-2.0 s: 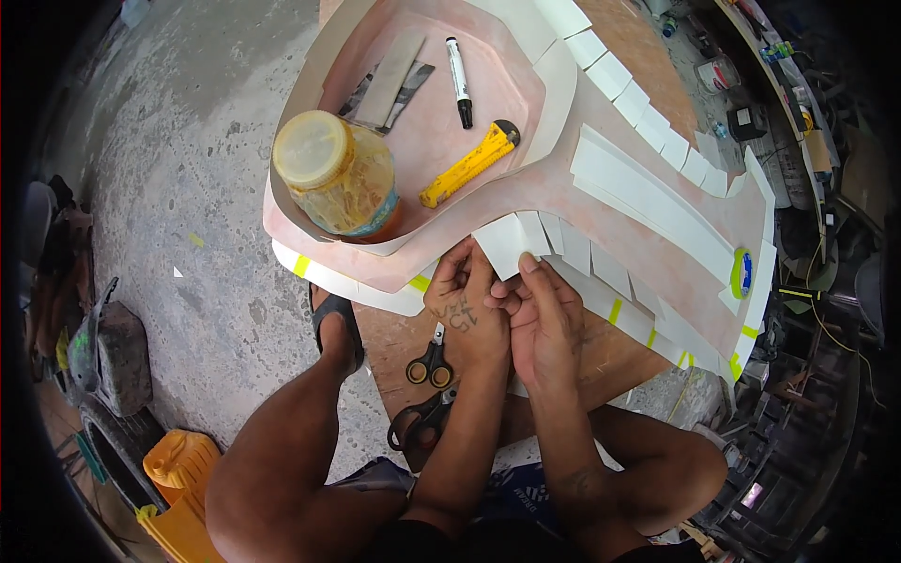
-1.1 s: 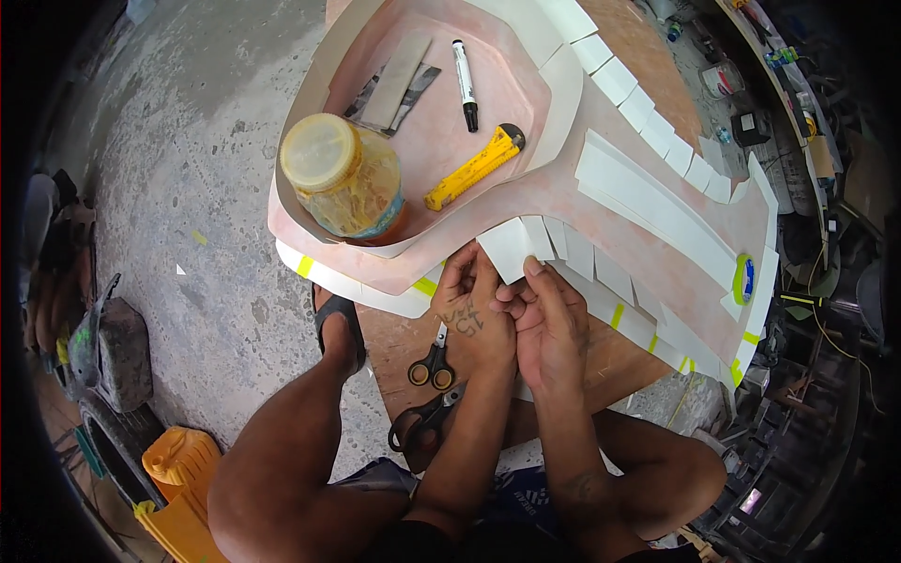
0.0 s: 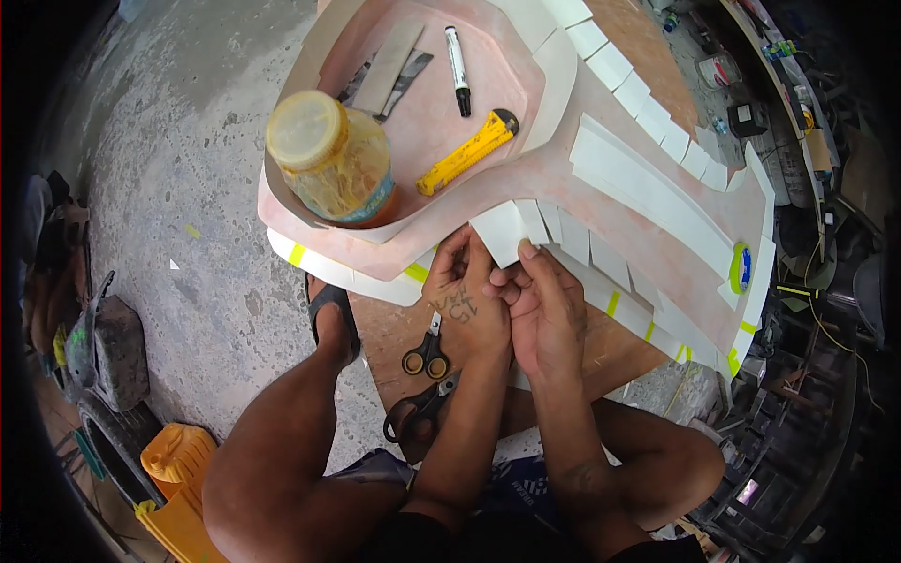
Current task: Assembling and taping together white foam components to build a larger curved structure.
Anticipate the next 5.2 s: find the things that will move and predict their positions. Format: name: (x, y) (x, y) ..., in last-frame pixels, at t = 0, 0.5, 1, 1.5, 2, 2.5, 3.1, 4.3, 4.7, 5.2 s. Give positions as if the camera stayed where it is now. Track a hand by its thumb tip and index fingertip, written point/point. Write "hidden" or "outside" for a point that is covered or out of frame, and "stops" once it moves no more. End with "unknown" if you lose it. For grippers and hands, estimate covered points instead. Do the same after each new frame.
right hand: (533, 248)/(514, 241) (533, 250)/(516, 242) (532, 251)/(513, 242) (535, 250)/(513, 240) (538, 310)/(537, 294) (533, 239)/(519, 197) (528, 239)/(518, 198) (537, 233)/(522, 197) stops

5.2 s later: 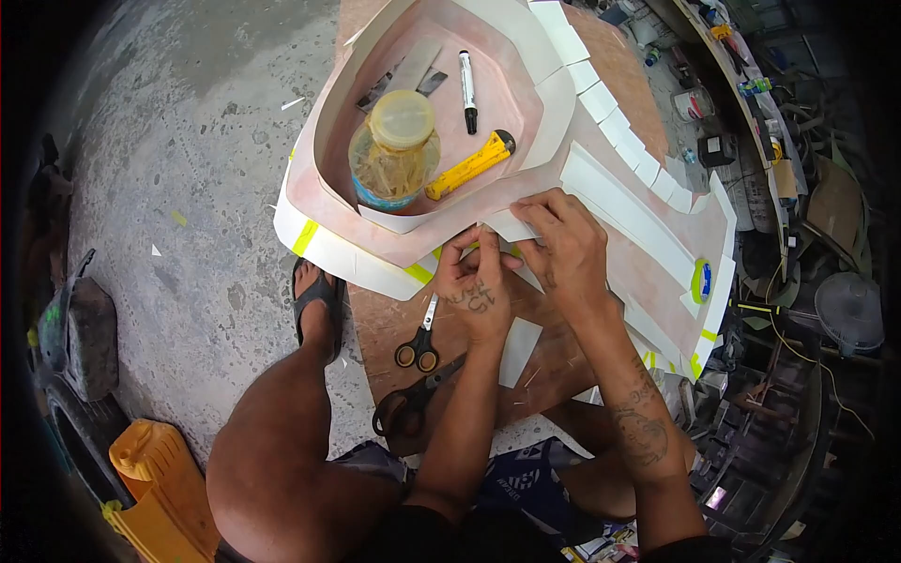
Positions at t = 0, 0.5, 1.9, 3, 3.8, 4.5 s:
small white foam piece: (508, 225) (503, 229) (504, 232) (488, 210) (472, 223) (471, 220)
left hand: (488, 229)/(485, 227) (487, 230)/(484, 226) (481, 226)/(485, 230) (466, 239)/(483, 212) (454, 234)/(481, 212) (452, 233)/(479, 210)
right hand: (527, 236)/(522, 206) (518, 243)/(500, 208) (516, 245)/(498, 211) (475, 209)/(468, 195) (455, 220)/(455, 206) (462, 212)/(464, 196)

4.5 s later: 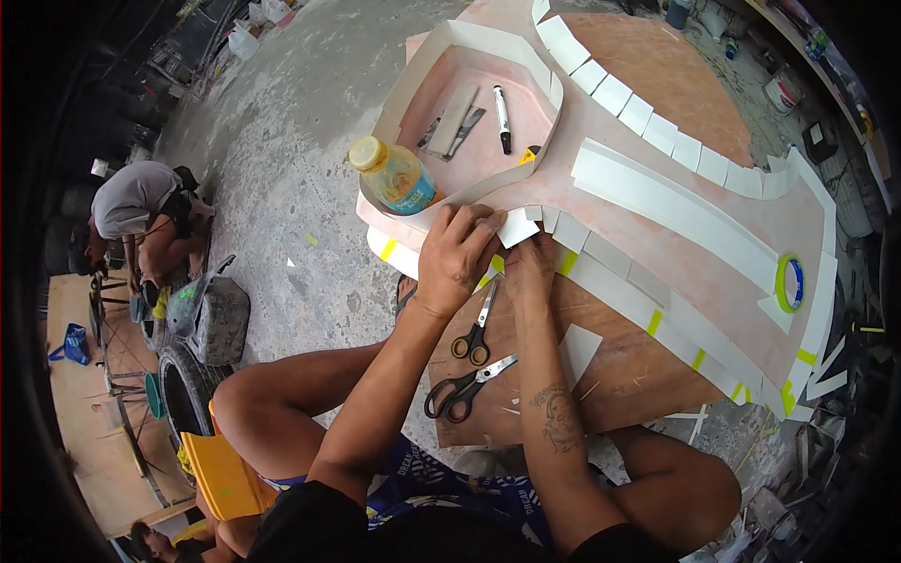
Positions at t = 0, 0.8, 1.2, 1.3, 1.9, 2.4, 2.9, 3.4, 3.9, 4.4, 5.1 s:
left hand: (490, 237)/(503, 214) (491, 235)/(501, 214) (493, 236)/(500, 215) (491, 234)/(500, 214) (485, 234)/(491, 218) (484, 240)/(492, 219) (486, 238)/(494, 221) (494, 238)/(515, 204) (498, 240)/(514, 205) (497, 243)/(524, 207) (503, 231)/(515, 202)
right hand: (518, 224)/(522, 211) (517, 222)/(517, 210) (516, 222)/(516, 210) (518, 221)/(517, 211) (501, 223)/(500, 211) (502, 221)/(500, 215) (512, 222)/(511, 211) (520, 218)/(520, 206) (524, 220)/(524, 207) (525, 221)/(526, 206) (544, 206)/(547, 199)

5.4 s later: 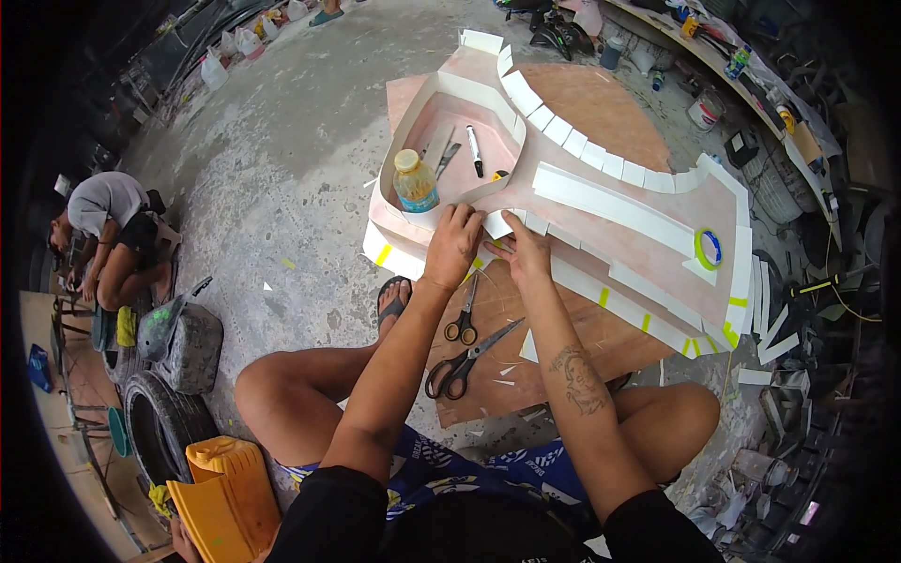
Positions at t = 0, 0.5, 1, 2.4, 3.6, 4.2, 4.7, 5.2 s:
left hand: (480, 231)/(486, 214) (482, 233)/(485, 219) (482, 243)/(480, 229) (503, 232)/(513, 236) (499, 228)/(513, 236) (495, 223)/(510, 235) (487, 225)/(504, 242) (473, 263)/(475, 274)

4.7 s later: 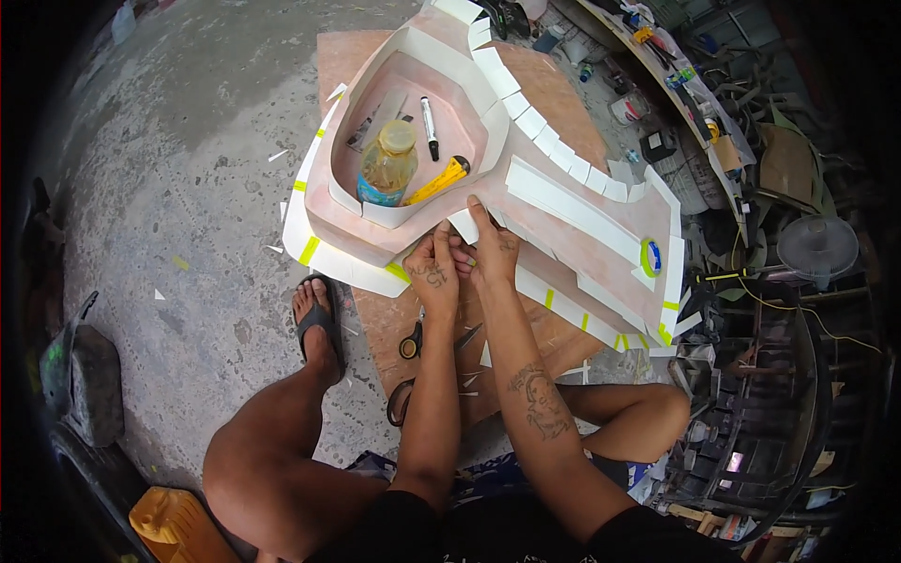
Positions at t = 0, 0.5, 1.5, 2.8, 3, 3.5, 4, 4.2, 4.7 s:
large black-handled scissors: (412, 390) (412, 390) (425, 383) (445, 379) (445, 376) (446, 373) (477, 345) (481, 341) (510, 321)
small white foam piece: (465, 225) (475, 224) (487, 232) stops
left hand: (443, 222)/(458, 241) (426, 267)/(424, 279) (413, 409)/(392, 401) (445, 413)/(430, 406) (444, 415)/(426, 408) (447, 411)/(431, 404) (472, 377)/(462, 370) (474, 373)/(465, 366) (495, 332)/(485, 346)
right hand: (474, 198)/(474, 203) (488, 208)/(466, 214) (463, 210)/(459, 211) (494, 214)/(470, 211) (508, 211)/(480, 208) (466, 205)/(459, 209) (464, 210)/(461, 209) (465, 209)/(463, 211) (469, 203)/(460, 212)

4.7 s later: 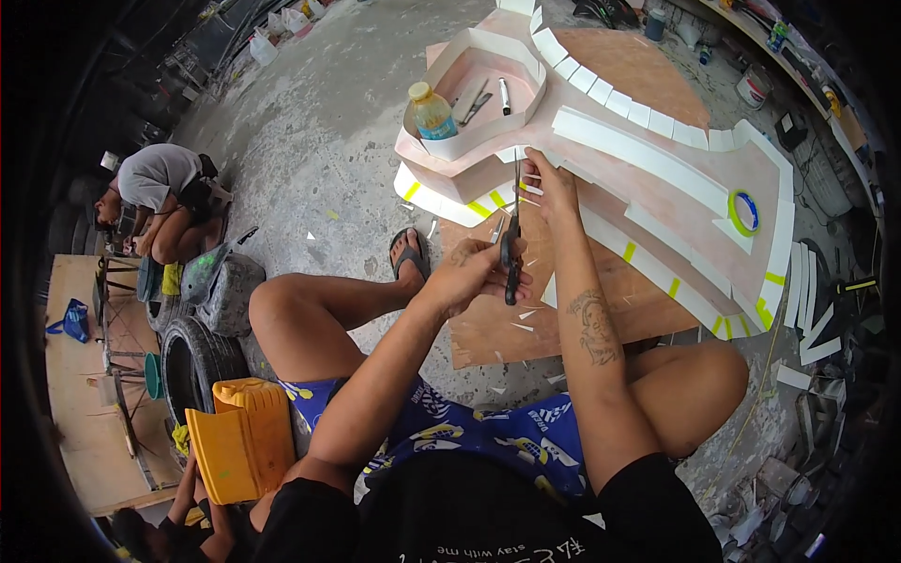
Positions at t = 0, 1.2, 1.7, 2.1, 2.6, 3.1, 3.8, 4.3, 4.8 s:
large black-handled scissors: (515, 220) (518, 202) (519, 198) (519, 199) (520, 197) (520, 196) (520, 196) (521, 196) (519, 246)
left hand: (516, 239)/(521, 263) (513, 206)/(522, 220) (520, 200)/(526, 224) (515, 203)/(522, 221) (519, 199)/(524, 223) (517, 201)/(526, 223) (520, 200)/(526, 223) (524, 205)/(525, 222) (513, 259)/(521, 281)

